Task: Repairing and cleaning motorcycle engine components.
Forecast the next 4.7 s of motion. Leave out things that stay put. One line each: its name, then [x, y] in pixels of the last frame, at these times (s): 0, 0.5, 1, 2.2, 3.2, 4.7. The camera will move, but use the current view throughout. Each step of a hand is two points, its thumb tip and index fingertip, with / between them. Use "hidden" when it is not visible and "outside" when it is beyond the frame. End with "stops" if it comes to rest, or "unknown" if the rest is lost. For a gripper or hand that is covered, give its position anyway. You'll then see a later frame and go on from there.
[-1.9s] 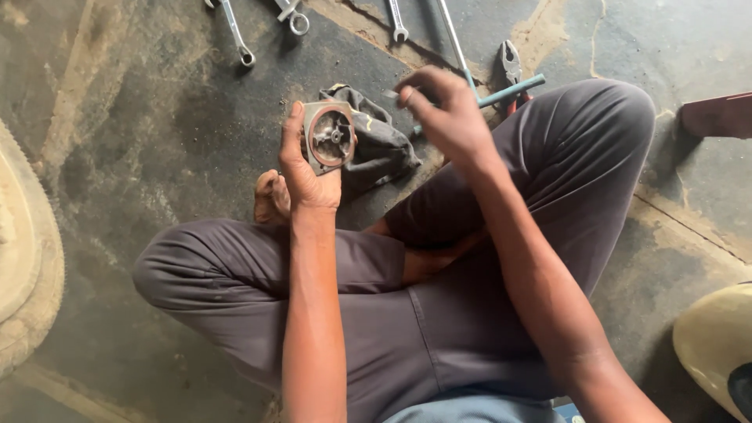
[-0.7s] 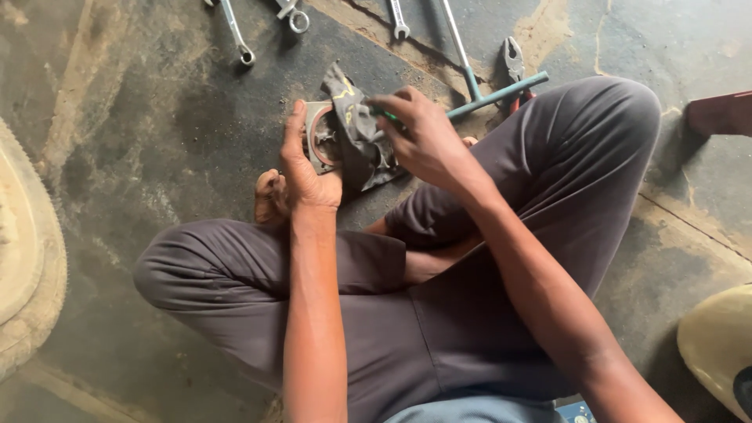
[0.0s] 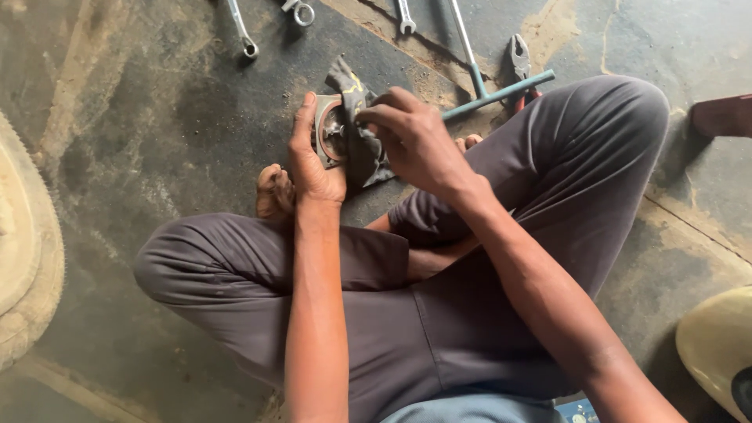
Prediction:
square metal engine cover with red ring seal: [334, 130] [335, 126] [337, 124] [336, 127] [320, 122] [336, 131]
dirty grey cloth rag: [363, 132] [362, 129] [364, 131] [361, 123] [362, 109] [369, 131]
left hand: [301, 101]/[324, 97] [307, 101]/[329, 97] [307, 101]/[330, 94] [305, 99]/[332, 94] [279, 103]/[310, 88] [304, 104]/[330, 95]
right hand: [376, 123]/[359, 113] [377, 135]/[359, 115] [355, 125]/[362, 108] [363, 133]/[358, 114] [356, 119]/[367, 118] [360, 130]/[364, 120]

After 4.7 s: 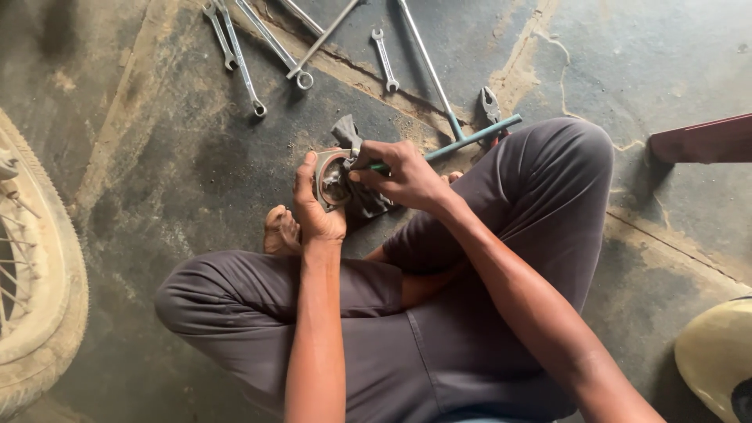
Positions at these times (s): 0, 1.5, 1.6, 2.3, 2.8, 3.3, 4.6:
square metal engine cover with red ring seal: [334, 180] [334, 178] [331, 178] [323, 173] [320, 176] [303, 174] [318, 171]
dirty grey cloth rag: [362, 179] [364, 175] [364, 176] [363, 181] [359, 185] [362, 197] [360, 175]
left hand: [305, 158]/[328, 150] [311, 155]/[328, 152] [304, 157]/[325, 151] [289, 160]/[312, 146] [287, 165]/[309, 149] [256, 170]/[288, 145] [274, 168]/[304, 144]
right hand: [354, 178]/[358, 169] [358, 166]/[360, 160] [356, 164]/[362, 162] [349, 174]/[352, 175] [349, 173]/[350, 170] [362, 186]/[362, 196] [351, 190]/[346, 168]

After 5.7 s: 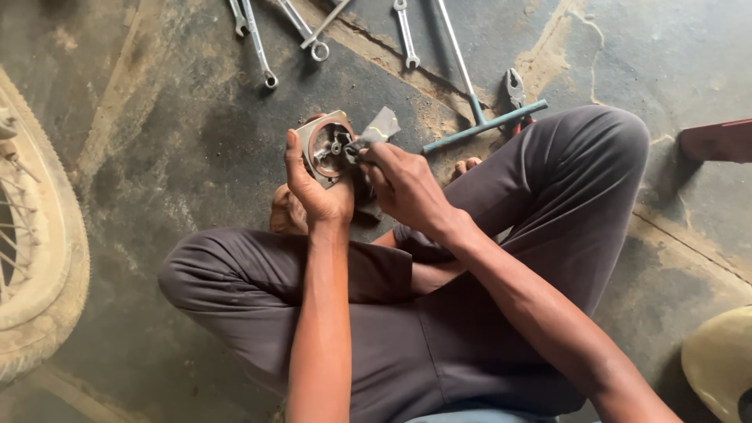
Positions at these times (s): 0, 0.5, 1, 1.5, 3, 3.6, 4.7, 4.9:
small green-handled screwdriver: hidden hidden [375, 160] hidden [390, 145] hidden [361, 145] [372, 134]
left hand: [288, 136]/[318, 119] [284, 137]/[314, 115] [278, 136]/[315, 116] [288, 136]/[321, 120] [275, 138]/[316, 114] [298, 124]/[325, 111] stops
right hand: [368, 167]/[367, 157] [357, 160]/[359, 152] [358, 155]/[360, 148] [365, 165]/[372, 161] [371, 143]/[370, 138] [358, 149]/[359, 140] [358, 150]/[352, 134] [368, 139]/[366, 123]

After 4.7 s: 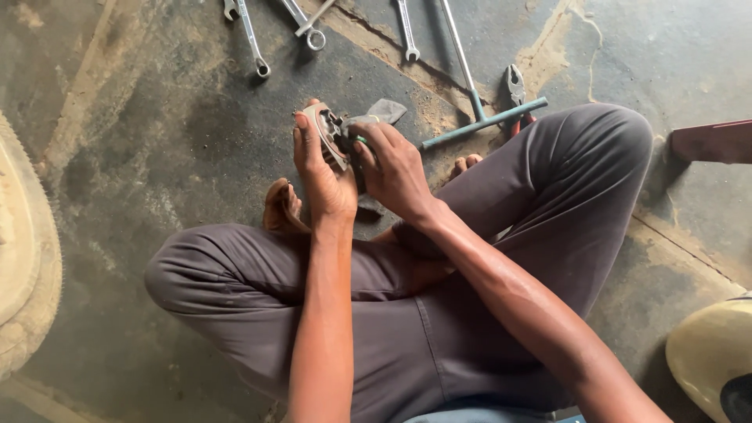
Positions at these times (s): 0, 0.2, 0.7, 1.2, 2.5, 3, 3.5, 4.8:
square metal engine cover with red ring seal: [328, 136] [330, 137] [337, 136] [343, 139] [347, 141] [333, 133] stops
dirty grey cloth rag: [369, 143] [368, 148] [370, 151] [371, 165] [374, 149] [368, 138] [373, 154] [386, 158]
small green-handled screwdriver: [362, 140] [374, 128] hidden hidden hidden hidden [387, 144] hidden
left hand: [296, 121]/[314, 102] [295, 121]/[316, 102] [304, 119]/[323, 100] [318, 113]/[341, 103] [319, 117]/[346, 108] [308, 117]/[334, 107] [291, 126]/[324, 107] [292, 125]/[334, 105]
right hand: [358, 145]/[353, 128] [369, 133]/[367, 117] [363, 138]/[357, 119] [366, 145]/[363, 128] [373, 153]/[378, 142] [358, 146]/[361, 119] [371, 134]/[374, 127] [379, 128]/[386, 136]

